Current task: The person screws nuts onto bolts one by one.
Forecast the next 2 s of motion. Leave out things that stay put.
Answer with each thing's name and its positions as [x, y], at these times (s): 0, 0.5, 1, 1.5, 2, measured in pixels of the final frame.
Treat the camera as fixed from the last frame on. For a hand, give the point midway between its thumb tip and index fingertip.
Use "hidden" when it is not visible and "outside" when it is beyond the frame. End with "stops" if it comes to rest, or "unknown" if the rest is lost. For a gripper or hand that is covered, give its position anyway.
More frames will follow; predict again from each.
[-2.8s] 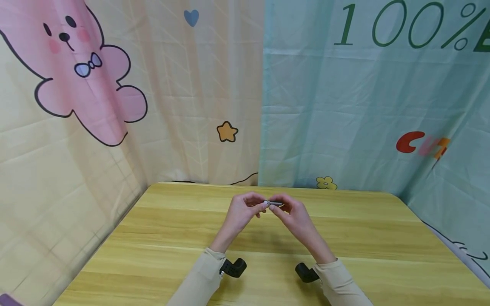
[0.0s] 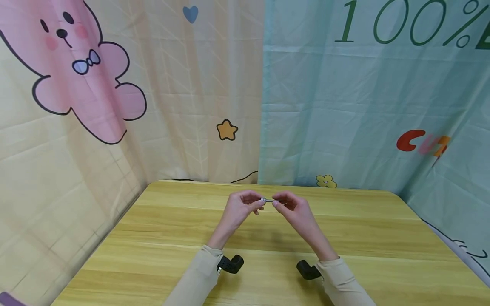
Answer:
silver bolt: [269, 201] [268, 201] [268, 205] [266, 214] [267, 221]
silver hex nut: [265, 200] [264, 201] [263, 204] [262, 214] [262, 221]
left hand: [264, 202] [261, 202] [261, 206] [260, 215] [260, 223]
right hand: [271, 202] [272, 203] [271, 207] [270, 217] [270, 223]

